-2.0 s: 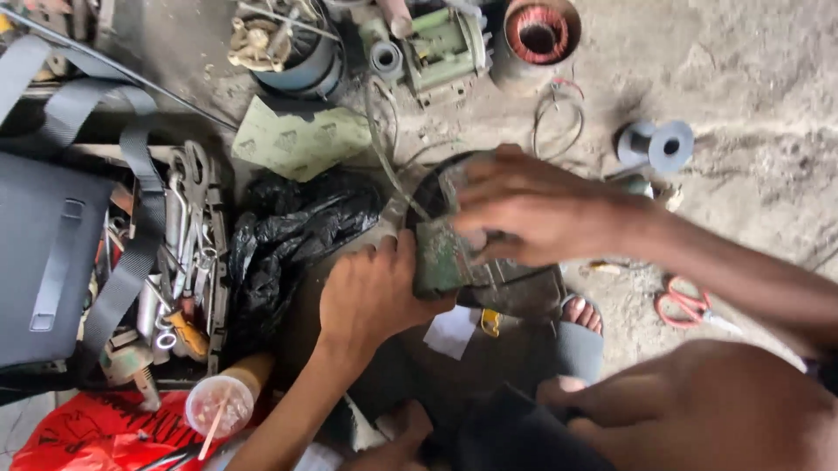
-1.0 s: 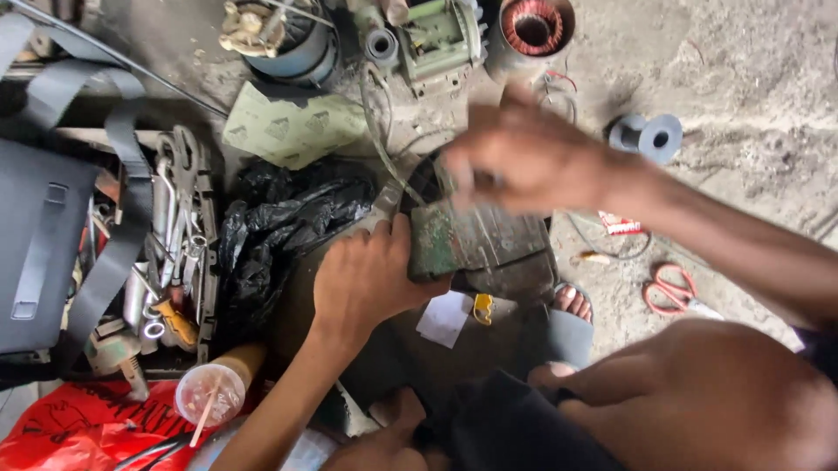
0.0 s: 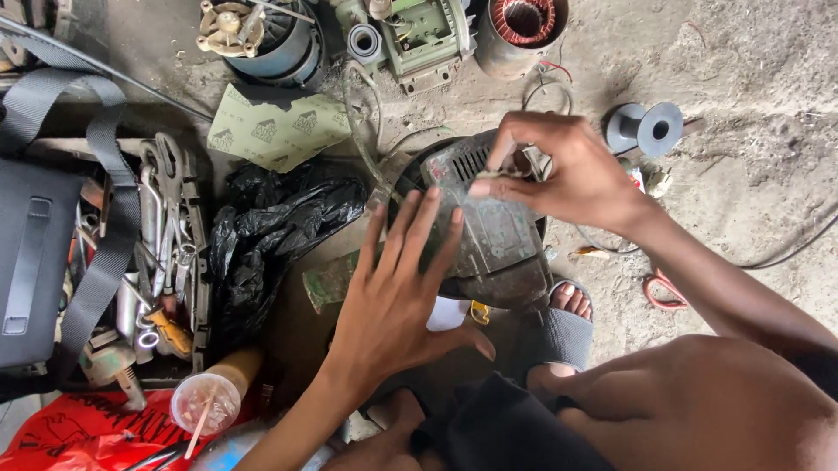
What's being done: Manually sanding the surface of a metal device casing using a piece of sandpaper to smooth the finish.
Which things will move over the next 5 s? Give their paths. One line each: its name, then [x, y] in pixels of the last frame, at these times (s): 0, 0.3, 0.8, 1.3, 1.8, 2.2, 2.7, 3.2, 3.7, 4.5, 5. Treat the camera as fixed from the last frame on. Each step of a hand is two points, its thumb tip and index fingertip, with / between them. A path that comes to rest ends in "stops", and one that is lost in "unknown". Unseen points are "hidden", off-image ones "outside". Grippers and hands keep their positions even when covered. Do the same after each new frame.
green and grey metal power drill: [469, 239] [463, 244] [450, 262] [462, 257] [453, 265] [450, 262] [448, 259] stops
small folded piece of sandpaper: [492, 175] [497, 220] [485, 204] [478, 198] [453, 220] hidden hidden hidden hidden hidden hidden
left hand: [499, 348]/[459, 211] [468, 343]/[438, 225] [474, 329]/[437, 218] [459, 304]/[464, 256] [435, 332]/[379, 233] [408, 303]/[374, 241] [411, 299]/[370, 243] stops
right hand: [477, 198]/[502, 181] [475, 246]/[505, 218] [463, 227]/[491, 196] [462, 231]/[488, 198] [459, 246]/[471, 221] [467, 257]/[475, 240] [463, 238]/[471, 238] [473, 240]/[436, 198] [477, 253]/[465, 225] [482, 257]/[459, 229] [504, 249]/[452, 233]

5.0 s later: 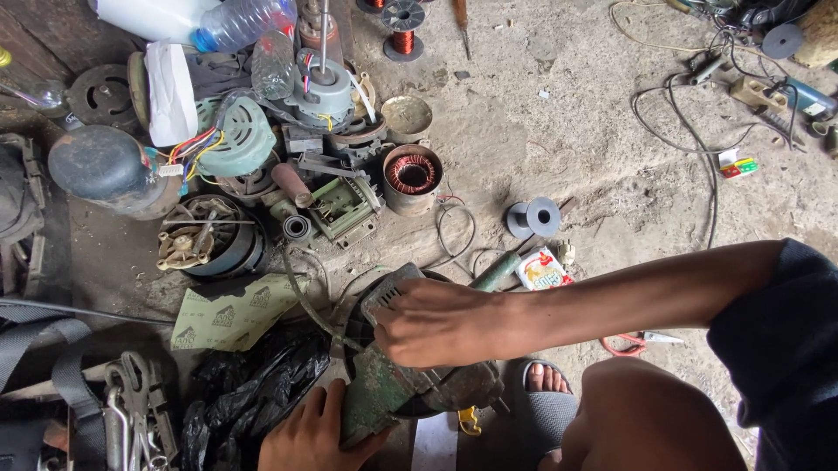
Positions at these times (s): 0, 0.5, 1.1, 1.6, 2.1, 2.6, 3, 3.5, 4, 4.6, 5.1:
right hand: [445, 344]/[395, 347] [458, 332]/[388, 337] [420, 336]/[405, 340] [407, 331]/[405, 325] [407, 335]/[406, 324] [411, 352]/[408, 329] [416, 347]/[403, 330] [401, 351]/[402, 337] [376, 342]/[385, 347] [371, 345]/[381, 348] [374, 330]/[381, 334]

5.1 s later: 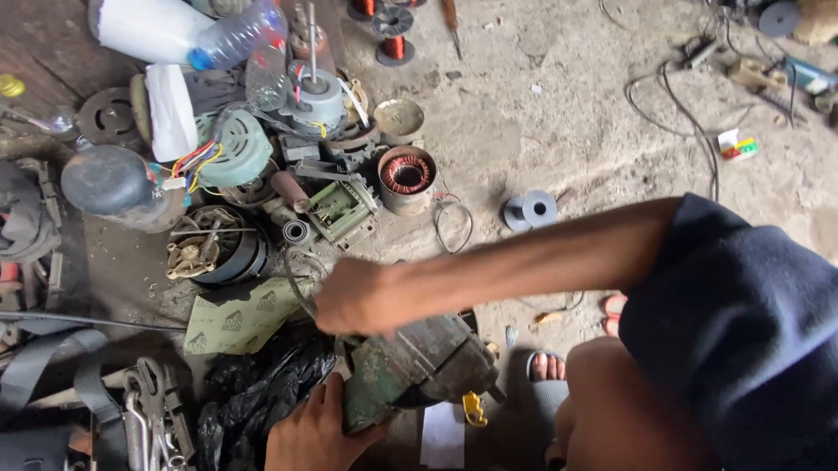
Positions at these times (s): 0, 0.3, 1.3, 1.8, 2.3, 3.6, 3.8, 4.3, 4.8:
green and grey metal power drill: [409, 356] [409, 355] [403, 356] [411, 360] [407, 376] [410, 356] stops
small folded piece of sandpaper: hidden hidden hidden hidden hidden [354, 325] [363, 339] stops
left hand: [386, 420]/[331, 373] [387, 418]/[330, 374] [383, 418]/[331, 378] [392, 425]/[337, 409] [393, 423]/[336, 406] [392, 427]/[337, 383] stops
right hand: [371, 327]/[378, 330] [365, 328]/[373, 318] [360, 324]/[368, 326] [367, 341]/[376, 342] [365, 347]/[376, 349] [377, 327]/[364, 308] [386, 341]/[361, 326] [396, 334]/[374, 330] [387, 355]/[393, 354]

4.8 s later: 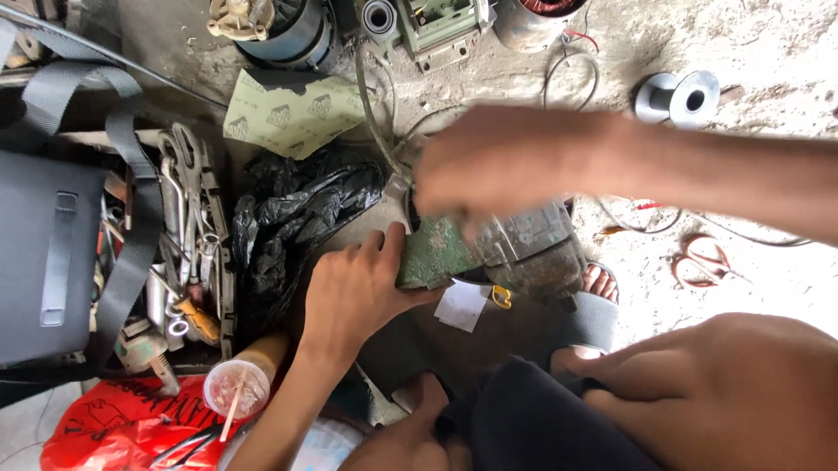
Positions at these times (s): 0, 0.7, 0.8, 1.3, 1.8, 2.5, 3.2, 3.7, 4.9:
small folded piece of sandpaper: [448, 197] [440, 193] hidden hidden hidden hidden hidden hidden [556, 155]
left hand: [436, 289]/[391, 239] [435, 298]/[391, 244] [436, 289]/[390, 246] [436, 296]/[388, 253] [433, 292]/[382, 239] [436, 294]/[387, 240] [433, 294]/[381, 232] [438, 295]/[383, 235] [476, 264]/[499, 182]
right hand: [470, 227]/[477, 229] [457, 216]/[443, 198] [463, 229]/[465, 214] [452, 223]/[461, 220] [438, 225]/[456, 238] [450, 217]/[466, 216] [421, 209]/[455, 227] [461, 208]/[456, 190] [574, 206]/[596, 190]

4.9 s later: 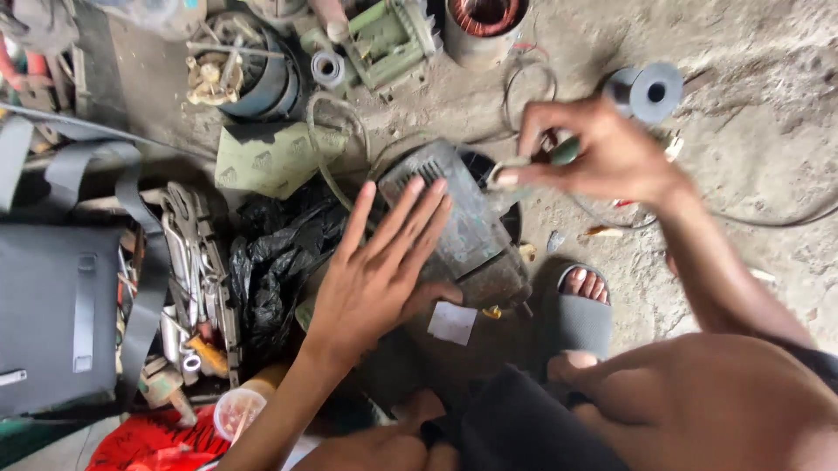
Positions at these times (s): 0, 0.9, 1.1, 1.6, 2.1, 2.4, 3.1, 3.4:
green and grey metal power drill: [440, 246] [423, 256] [425, 257] [419, 252] [420, 249] [411, 244] stops
small folded piece of sandpaper: [505, 171] [458, 211] [459, 212] [459, 208] [460, 209] [453, 201] [451, 212] [441, 199]
left hand: [444, 280]/[450, 202] [458, 289]/[446, 217] [459, 291]/[446, 221] [454, 289]/[442, 219] [444, 298]/[396, 203] [419, 289]/[359, 224] [394, 280]/[345, 263] [398, 285]/[347, 251]
right hand: [529, 217]/[547, 199] [460, 228]/[468, 208] [461, 230]/[467, 207] [458, 230]/[466, 208] [456, 231]/[472, 211] [446, 217]/[461, 205] [437, 221]/[462, 213] [431, 215]/[443, 189]

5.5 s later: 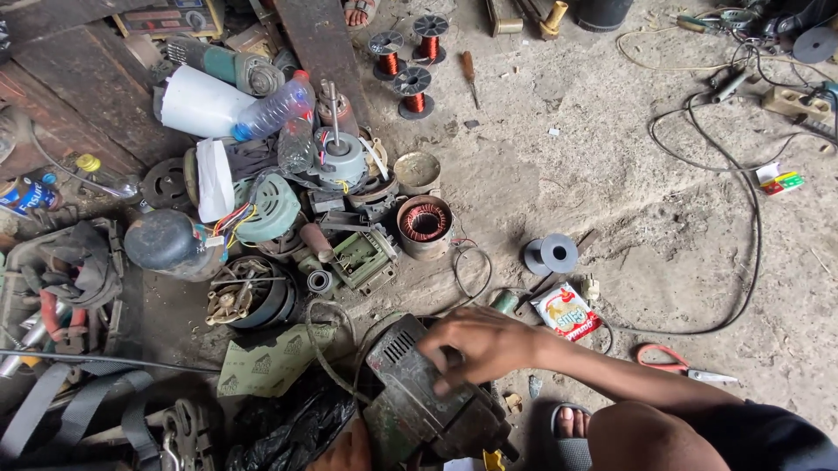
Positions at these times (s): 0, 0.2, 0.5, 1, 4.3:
small folded piece of sandpaper: [446, 375] [444, 383] [443, 385] [433, 407] [434, 406]
right hand: [443, 392]/[453, 372] [440, 394]/[451, 373] [437, 408]/[437, 382] [433, 429]/[443, 403] [455, 437]/[447, 409]

